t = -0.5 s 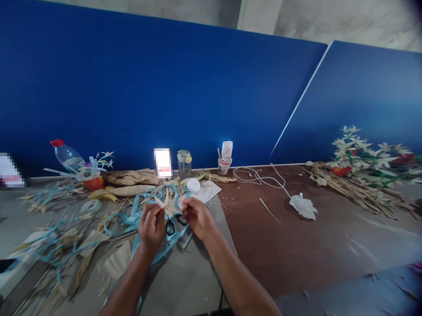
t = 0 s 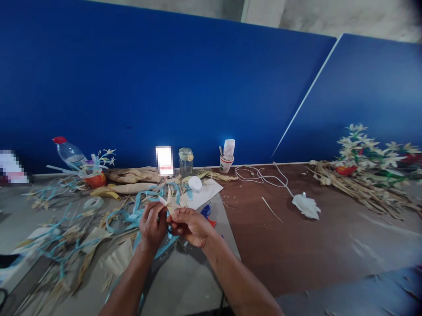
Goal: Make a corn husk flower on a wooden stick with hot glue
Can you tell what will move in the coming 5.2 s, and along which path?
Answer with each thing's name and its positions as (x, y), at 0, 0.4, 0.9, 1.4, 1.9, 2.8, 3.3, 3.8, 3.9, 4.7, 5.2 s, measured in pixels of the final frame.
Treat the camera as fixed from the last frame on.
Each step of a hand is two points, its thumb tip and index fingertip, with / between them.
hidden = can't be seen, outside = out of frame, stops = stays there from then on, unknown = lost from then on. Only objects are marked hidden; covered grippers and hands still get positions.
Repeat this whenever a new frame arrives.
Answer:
corn husk flower: (170, 206) (169, 205) (167, 203) (154, 190) (120, 185) (93, 189) (132, 204) (165, 215) (162, 213) (171, 215) (164, 215)
left hand: (163, 209)/(166, 207) (165, 207)/(167, 208) (161, 207)/(164, 207) (155, 200)/(157, 198) (130, 201)/(129, 204) (99, 202)/(98, 202) (130, 212)/(127, 210) (162, 217)/(166, 215) (159, 215)/(164, 214) (164, 218)/(168, 223) (161, 220)/(165, 220)
right hand: (171, 216)/(171, 220) (170, 218)/(172, 221) (170, 219)/(173, 222) (176, 208)/(175, 212) (179, 205)/(178, 210) (181, 209)/(179, 208) (184, 206)/(182, 206) (190, 203)/(186, 206) (191, 203)/(187, 205) (185, 205)/(188, 203) (185, 202)/(185, 205)

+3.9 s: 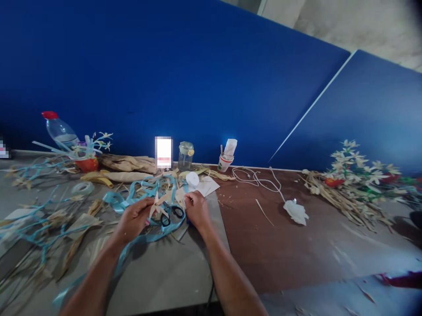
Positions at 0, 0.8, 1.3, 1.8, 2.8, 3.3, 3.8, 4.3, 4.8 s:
corn husk flower: (158, 205) (166, 208) (161, 207) (157, 208) (160, 206) hidden hidden hidden (170, 177)
thin wooden stick: hidden hidden (178, 190) (184, 197) (201, 170) hidden hidden hidden (188, 159)
left hand: (155, 207)/(160, 206) (161, 211)/(164, 216) (156, 212)/(161, 213) (154, 211)/(161, 209) (156, 210)/(162, 208) (167, 214)/(173, 214) (174, 211)/(179, 211) (187, 191)/(191, 191) (170, 182)/(177, 179)
right hand: (188, 198)/(184, 200) (181, 199)/(183, 198) (181, 197)/(180, 199) (183, 194)/(186, 181) (190, 162)/(191, 163) (175, 187)/(172, 194) (168, 190)/(164, 197) (181, 173)/(171, 172) (191, 161)/(186, 165)

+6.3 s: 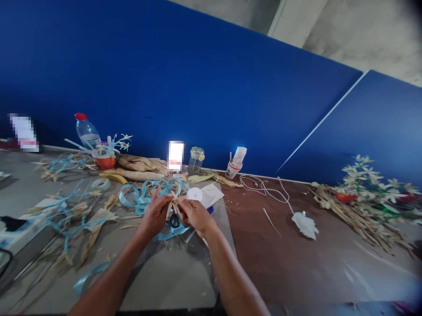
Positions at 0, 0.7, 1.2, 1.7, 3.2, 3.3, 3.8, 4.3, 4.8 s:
corn husk flower: (175, 206) (178, 216) (178, 216) (171, 210) (179, 225) (178, 227) (177, 229) (180, 219) (181, 212)
thin wooden stick: (196, 227) (198, 233) (197, 231) (208, 222) (198, 235) (197, 235) (200, 237) (197, 233) (197, 229)
left hand: (171, 202)/(175, 202) (174, 212)/(179, 214) (175, 215)/(181, 213) (168, 213)/(173, 206) unknown
right hand: (179, 197)/(179, 213) (181, 204)/(186, 225) (186, 204)/(192, 227) (211, 194)/(201, 207) (182, 213)/(185, 236) (182, 215)/(186, 238) (189, 215)/(192, 237) (186, 214)/(181, 211) (185, 209)/(189, 211)

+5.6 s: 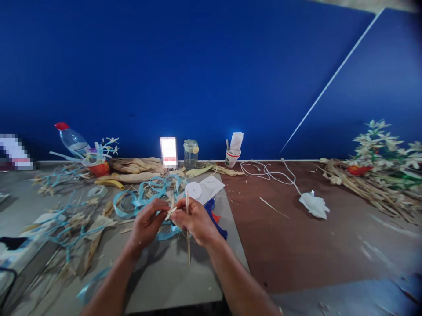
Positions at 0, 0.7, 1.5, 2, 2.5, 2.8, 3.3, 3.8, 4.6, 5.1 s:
corn husk flower: (171, 211) (169, 217) (170, 215) (170, 214) (169, 215) (169, 214) (154, 212) (162, 214) stops
thin wooden stick: (188, 228) (187, 228) (186, 225) (186, 225) (185, 224) (186, 224) (188, 234) (190, 233) (191, 236) (190, 239)
left hand: (167, 212)/(169, 212) (165, 212)/(168, 213) (163, 211)/(166, 211) (165, 211)/(167, 212) (164, 212)/(166, 212) (165, 213)/(167, 211) (149, 209)/(152, 211) (157, 211)/(161, 213) (160, 215)/(165, 216) (161, 217)/(162, 215)
right hand: (172, 214)/(177, 213) (170, 219)/(173, 213) (170, 217)/(172, 211) (170, 215)/(172, 212) (170, 215)/(173, 210) (173, 211)/(174, 209) (177, 204)/(168, 206) (170, 210)/(166, 216) (172, 212)/(175, 226) (180, 207)/(184, 225)

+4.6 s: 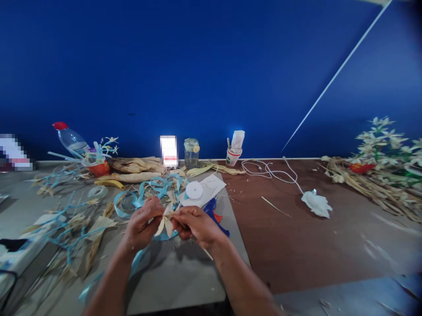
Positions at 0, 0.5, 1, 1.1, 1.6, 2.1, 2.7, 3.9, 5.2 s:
corn husk flower: (166, 220) (164, 218) (158, 213) (158, 211) (173, 210) (174, 214) (160, 212) (170, 215) (174, 217)
thin wooden stick: (193, 237) (192, 241) (198, 225) (199, 224) (195, 229) (196, 238) (201, 236) (192, 225) hidden
left hand: (161, 216)/(166, 216) (162, 218)/(163, 215) (156, 210)/(159, 208) (155, 209)/(159, 207) (169, 210)/(171, 208) (166, 212)/(170, 212) (154, 210)/(159, 211) (165, 212)/(169, 213) (168, 214)/(173, 215)
right hand: (173, 213)/(177, 227) (182, 208)/(185, 226) (189, 199)/(182, 208) (190, 199)/(182, 208) (179, 206)/(180, 217) (179, 204)/(183, 225) (194, 197)/(197, 219) (186, 208)/(182, 218) (178, 207)/(181, 228)

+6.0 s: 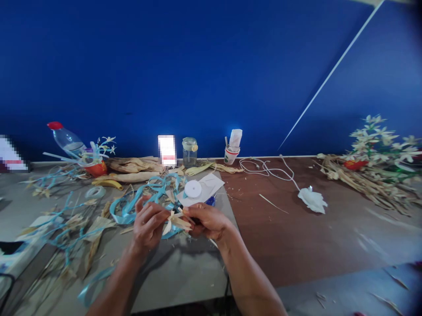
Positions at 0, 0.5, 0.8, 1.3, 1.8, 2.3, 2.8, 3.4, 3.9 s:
corn husk flower: (174, 219) (160, 216) (161, 206) (171, 204) (175, 208) (173, 210) (174, 214) (174, 219) (170, 220)
left hand: (167, 215)/(170, 218) (157, 213)/(159, 215) (153, 206)/(159, 203) (162, 203)/(167, 203) (168, 207)/(169, 208) (166, 209)/(172, 209) (169, 212)/(170, 216) (166, 214)/(170, 217) (161, 215)/(166, 217)
right hand: (183, 208)/(191, 224) (199, 197)/(198, 216) (190, 197)/(183, 198) (186, 203)/(180, 204) (191, 202)/(187, 212) (180, 206)/(190, 219) (178, 206)/(190, 220) (179, 209)/(193, 222) (183, 209)/(187, 231)

